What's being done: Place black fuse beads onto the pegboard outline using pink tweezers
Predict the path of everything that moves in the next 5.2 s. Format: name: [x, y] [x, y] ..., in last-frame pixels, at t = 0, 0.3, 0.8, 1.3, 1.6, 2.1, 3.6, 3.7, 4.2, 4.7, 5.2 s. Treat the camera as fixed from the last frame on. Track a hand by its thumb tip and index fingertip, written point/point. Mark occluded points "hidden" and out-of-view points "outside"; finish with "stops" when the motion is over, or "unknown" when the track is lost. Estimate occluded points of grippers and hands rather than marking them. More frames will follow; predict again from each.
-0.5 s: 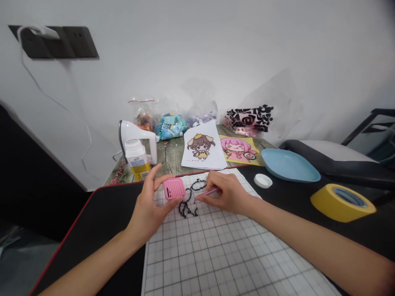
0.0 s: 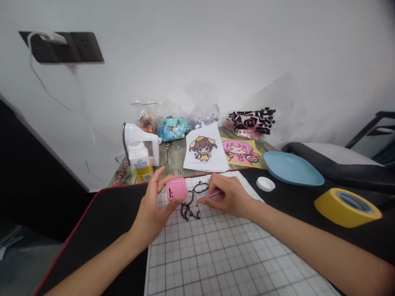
pink ridged bead tray: [177, 188] [178, 190] [179, 191] [177, 189] [177, 190] [177, 189] [178, 190] [180, 193] [186, 199] stops
pink tweezers: [210, 195] [209, 195] [209, 196] [209, 195] [209, 196] [211, 198] [210, 196] [209, 189] [198, 193] stops
left hand: [182, 196]/[164, 168] [183, 197]/[166, 169] [184, 198]/[169, 170] [181, 195]/[166, 168] [181, 196]/[166, 168] [182, 195]/[165, 168] [184, 197]/[165, 167] [186, 201]/[167, 168] [193, 213]/[173, 170] stops
right hand: [199, 202]/[213, 196] [199, 201]/[213, 196] [199, 201]/[214, 196] [199, 202]/[213, 197] [198, 202]/[213, 197] [200, 205]/[215, 199] [200, 200]/[214, 196] [204, 192]/[211, 191] [202, 195]/[196, 193] stops

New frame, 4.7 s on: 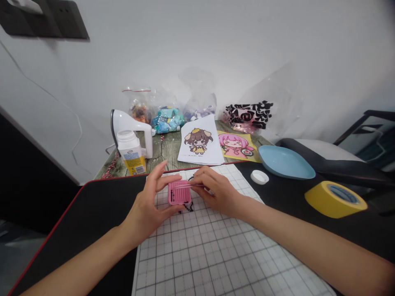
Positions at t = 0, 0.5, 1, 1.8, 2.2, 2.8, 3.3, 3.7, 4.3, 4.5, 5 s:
pink ridged bead tray: [180, 192] [179, 192] [178, 191] [173, 186] [174, 187] [174, 187] [178, 192] [179, 193] [179, 193] [179, 193] [174, 187]
pink tweezers: [191, 186] [192, 186] [195, 179] [205, 190] [206, 190] [205, 189] [196, 187] [193, 188] [192, 189] [192, 187] [199, 184]
left hand: [185, 207]/[166, 162] [185, 206]/[166, 162] [184, 202]/[164, 161] [179, 195]/[158, 160] [179, 196]/[159, 161] [179, 197]/[161, 160] [185, 206]/[166, 161] [186, 208]/[168, 162] [186, 207]/[168, 162] [185, 206]/[166, 162] [181, 197]/[162, 160]
right hand: [195, 187]/[190, 187] [194, 188]/[189, 186] [198, 182]/[196, 183] [194, 196]/[209, 191] [194, 196]/[209, 191] [194, 197]/[208, 190] [196, 190]/[196, 188] [195, 192]/[191, 189] [194, 191]/[191, 191] [195, 189]/[193, 188] [196, 187]/[201, 186]

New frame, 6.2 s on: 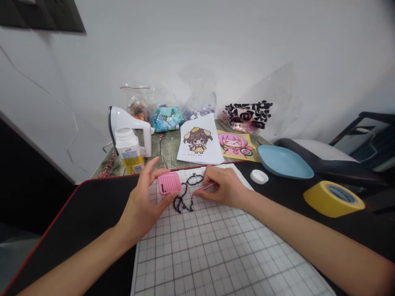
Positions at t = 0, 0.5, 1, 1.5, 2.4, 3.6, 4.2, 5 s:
pink tweezers: [204, 188] [204, 189] [203, 188] [204, 187] [205, 189] [204, 166] [204, 166] [207, 173]
right hand: [194, 193]/[209, 188] [193, 194]/[207, 189] [193, 194]/[207, 189] [194, 193]/[207, 188] [194, 196]/[210, 189] [207, 167]/[205, 169] [206, 168]/[207, 171] [199, 171]/[211, 176]

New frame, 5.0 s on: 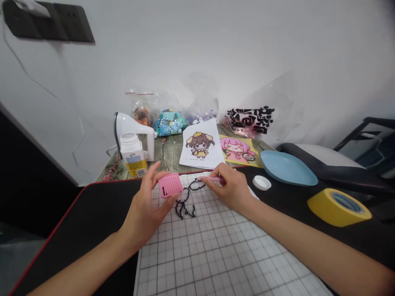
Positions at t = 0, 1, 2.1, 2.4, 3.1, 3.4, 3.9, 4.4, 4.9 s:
pink ridged bead tray: [170, 186] [179, 194] [181, 196] [180, 196] [169, 184] [165, 183] [168, 184] stops
pink tweezers: [210, 178] [196, 186] [192, 191] [191, 191] [202, 181] [202, 191] [204, 191] [204, 195] [204, 195]
left hand: [176, 193]/[160, 163] [187, 206]/[167, 166] [186, 207]/[170, 166] [186, 206]/[170, 166] [175, 193]/[157, 162] [172, 191]/[156, 162] [175, 192]/[161, 162] stops
right hand: [202, 176]/[214, 182] [197, 190]/[195, 188] [194, 194]/[191, 193] [195, 193]/[193, 193] [204, 183]/[204, 184] [197, 193]/[205, 192] [196, 193]/[206, 192] [196, 201]/[209, 196] [196, 199]/[209, 196]

